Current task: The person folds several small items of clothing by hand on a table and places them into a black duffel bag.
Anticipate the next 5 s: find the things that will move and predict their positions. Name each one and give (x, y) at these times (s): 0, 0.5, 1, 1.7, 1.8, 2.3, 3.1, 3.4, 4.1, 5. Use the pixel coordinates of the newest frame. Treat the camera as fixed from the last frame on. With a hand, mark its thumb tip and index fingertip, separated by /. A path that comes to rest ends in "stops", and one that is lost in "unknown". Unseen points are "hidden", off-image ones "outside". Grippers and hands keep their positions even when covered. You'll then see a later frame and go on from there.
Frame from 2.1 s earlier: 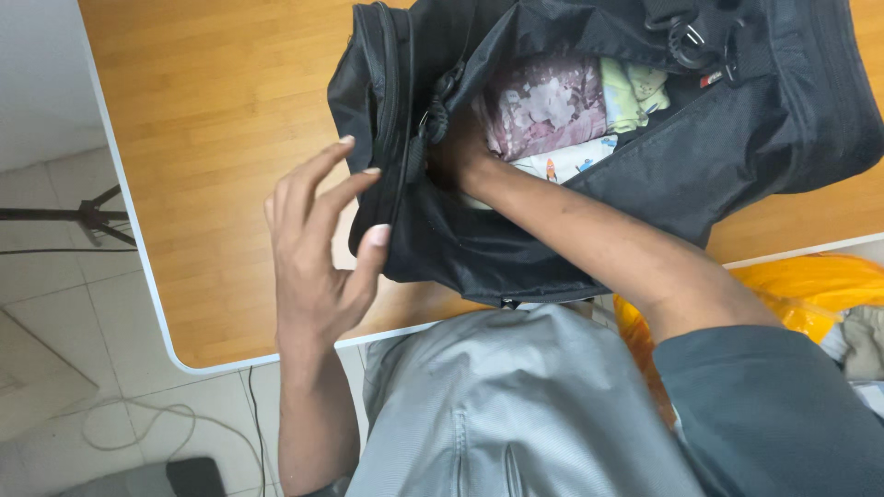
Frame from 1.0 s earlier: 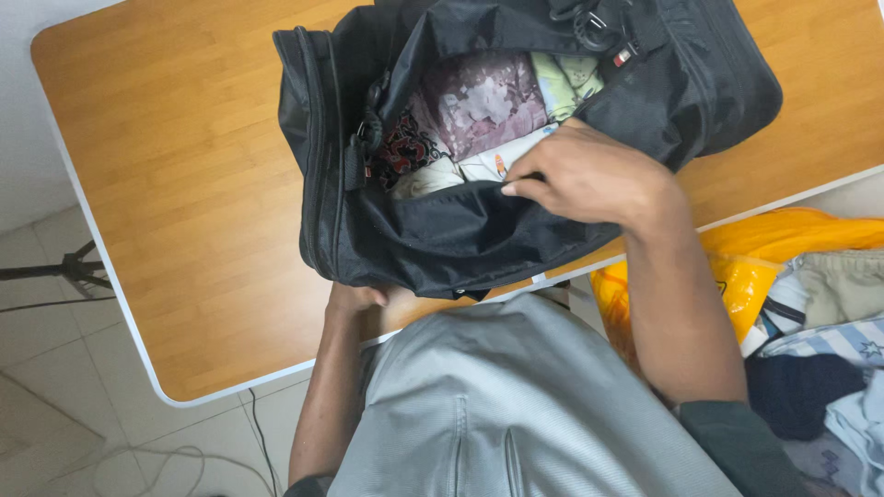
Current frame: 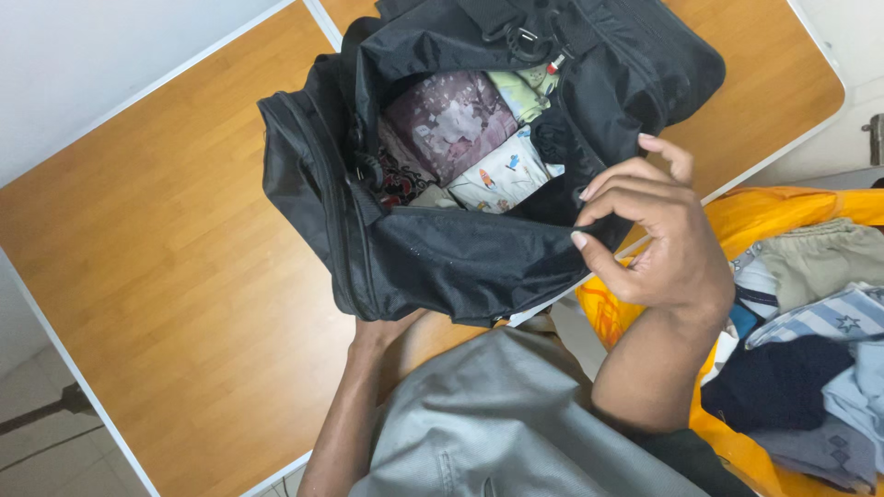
black duffel bag: (470, 159) (498, 97) (481, 37) (370, 81) stops
small beige shorts: (822, 260) (822, 260) (822, 260) (822, 260) (822, 260) (838, 365) outside (248, 424) (171, 468) (244, 249)
left hand: (445, 301)/(400, 241) (471, 258)/(427, 204) (486, 202)/(421, 128) (521, 278)/(464, 247) (600, 343)/(605, 320) (743, 345)/(792, 294) (486, 417)/(462, 397) (225, 286)/(209, 292) (177, 471)/(182, 448) (279, 322)/(277, 312)
right hand: (581, 239)/(589, 233) (609, 170)/(630, 125) (606, 87)/(665, 43) (693, 186)/(741, 137) (761, 217)/(800, 156) (821, 346)/outside (752, 464)/(813, 333) (369, 329)/(368, 298) (340, 362)/(323, 343) (355, 257)/(340, 259)

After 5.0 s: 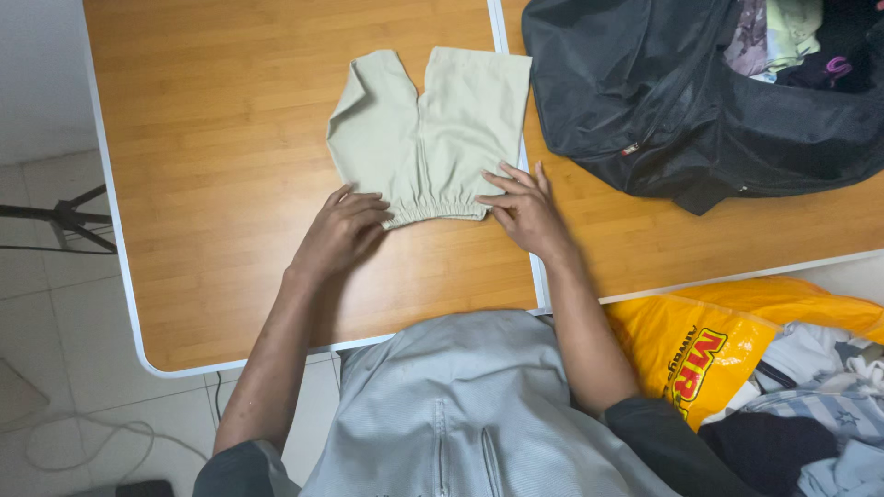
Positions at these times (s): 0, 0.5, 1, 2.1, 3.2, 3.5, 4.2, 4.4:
small beige shorts: (428, 135) (451, 227) (432, 184) (440, 166) stops
left hand: (383, 230)/(388, 219) (373, 169)/(372, 149) (403, 139)/(377, 99) (449, 187)/(426, 138) (419, 168)/(400, 132) (430, 172)/(397, 134) (370, 196)/(348, 163) (386, 204)/(341, 165)
right hand: (491, 209)/(477, 203) (555, 162)/(546, 155) (473, 128)/(467, 100) (448, 163)/(474, 108) (456, 156)/(490, 108) (466, 153)/(484, 111) (521, 173)/(525, 137) (534, 175)/(530, 141)

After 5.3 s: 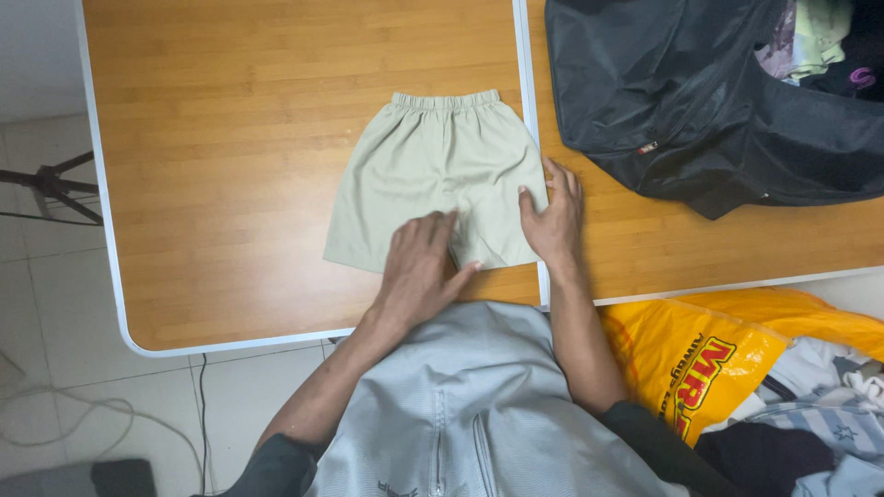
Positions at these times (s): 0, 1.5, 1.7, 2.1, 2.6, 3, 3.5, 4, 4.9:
small beige shorts: (442, 179) (446, 173) (446, 173) (453, 160) (446, 169) (444, 174) (394, 189) (369, 193) (385, 178)
left hand: (476, 265)/(449, 214) (453, 170)/(425, 113) (456, 152)/(433, 99) (436, 109)/(432, 67) (522, 267)/(513, 249) (523, 251)/(516, 246) (369, 253)/(376, 240) (356, 294)/(365, 308) (325, 270)/(343, 245)
right hand: (521, 192)/(546, 157) (451, 139)/(481, 83) (466, 125)/(480, 79) (503, 98)/(518, 75) (495, 101)/(509, 90) (490, 96)/(503, 85) (397, 78)/(405, 68) (354, 121)/(350, 80) (415, 285)/(394, 251)

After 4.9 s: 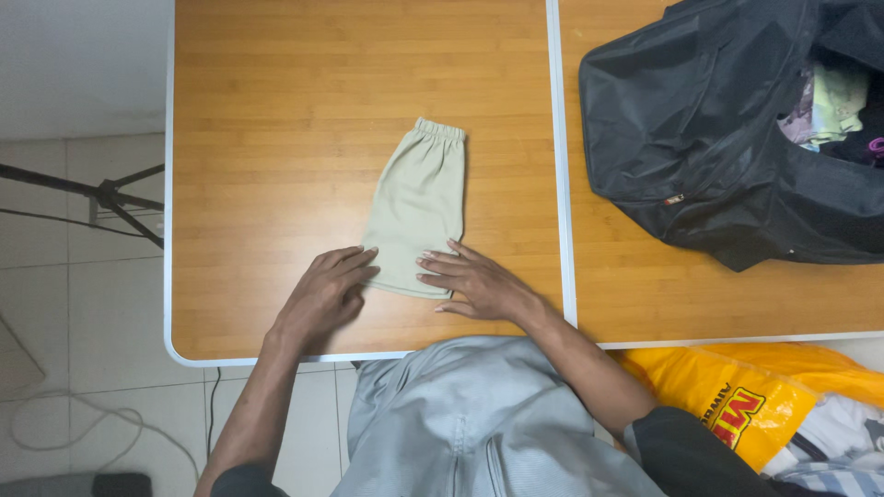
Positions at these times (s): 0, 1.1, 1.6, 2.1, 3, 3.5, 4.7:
small beige shorts: (417, 210) (433, 232) (424, 217) (424, 200) (452, 198) (453, 217) (463, 240)
left hand: (354, 293)/(373, 270) (412, 284)/(407, 262) (409, 215)/(385, 175) (428, 216)/(419, 176) (424, 230)/(442, 209) (461, 274)/(447, 219) (484, 220)/(460, 177)
right hand: (439, 313)/(420, 279) (473, 283)/(456, 269) (445, 198)/(452, 194) (440, 189)/(443, 148) (472, 239)/(453, 207) (469, 230)/(453, 207) (579, 225)/(606, 189)

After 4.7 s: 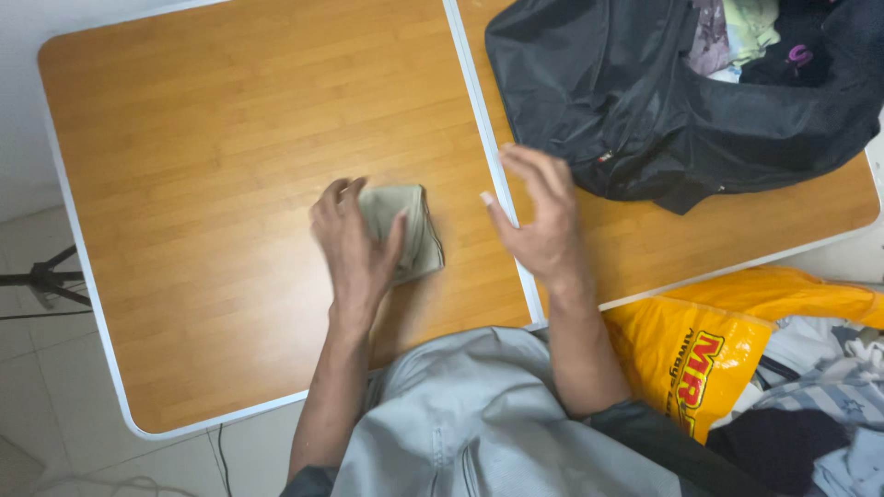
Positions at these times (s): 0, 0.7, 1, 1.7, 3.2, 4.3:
black duffel bag: (698, 76) (734, 44) (764, 24) (718, 31) (693, 11) outside
small beige shorts: (401, 235) (378, 214) (378, 214) (378, 214) (353, 221) (383, 178)
left hand: (400, 216)/(358, 180) (645, 101)/(607, 87) (636, 97)/(605, 81) (556, 118)/(535, 113) (355, 188)/(306, 157) (406, 139)/(390, 114)
right hand: (491, 198)/(504, 156) (653, 136)/(660, 119) (642, 137)/(650, 115) (639, 137)/(650, 142) (592, 146)/(595, 112) (792, 49)/outside

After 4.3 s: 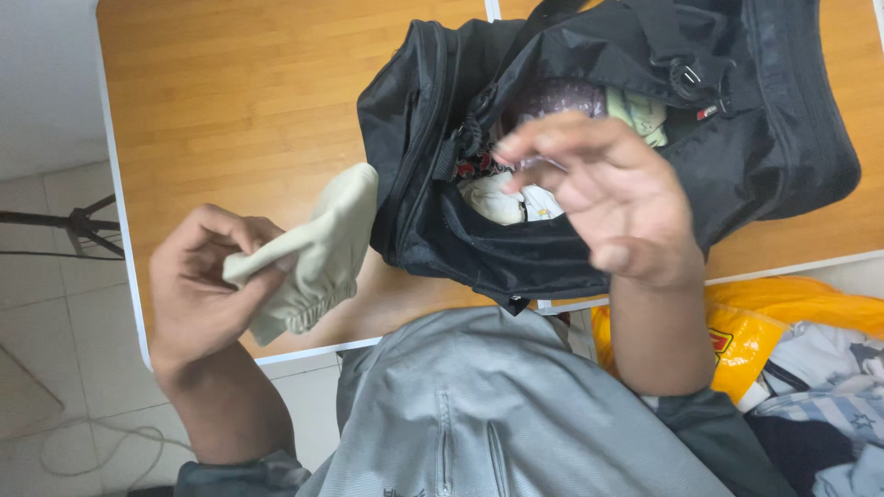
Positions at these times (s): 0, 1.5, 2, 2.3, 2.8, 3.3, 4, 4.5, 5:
black duffel bag: (601, 138) (629, 137) (624, 129) (625, 128) (622, 131) (615, 131) (606, 158) (620, 147) (710, 93)
small beige shorts: (311, 255) (496, 169) (492, 172) (492, 175) hidden hidden (514, 144) stops
left hand: (281, 259)/(252, 246) (475, 158)/(464, 154) (470, 165)/(473, 150) (475, 159)/(476, 149) (474, 168)/(475, 155) (480, 178)/(482, 163) (457, 302)/(449, 224) (496, 270)/(490, 239) (602, 236)/(583, 177)
right hand: (611, 260)/(555, 148) (496, 121)/(482, 127) (499, 127)/(489, 122) (494, 135)/(490, 120) (471, 181)/(473, 144) (475, 173)/(473, 156) (544, 246)/(542, 208) (616, 220)/(602, 194) (780, 177)/(762, 162)

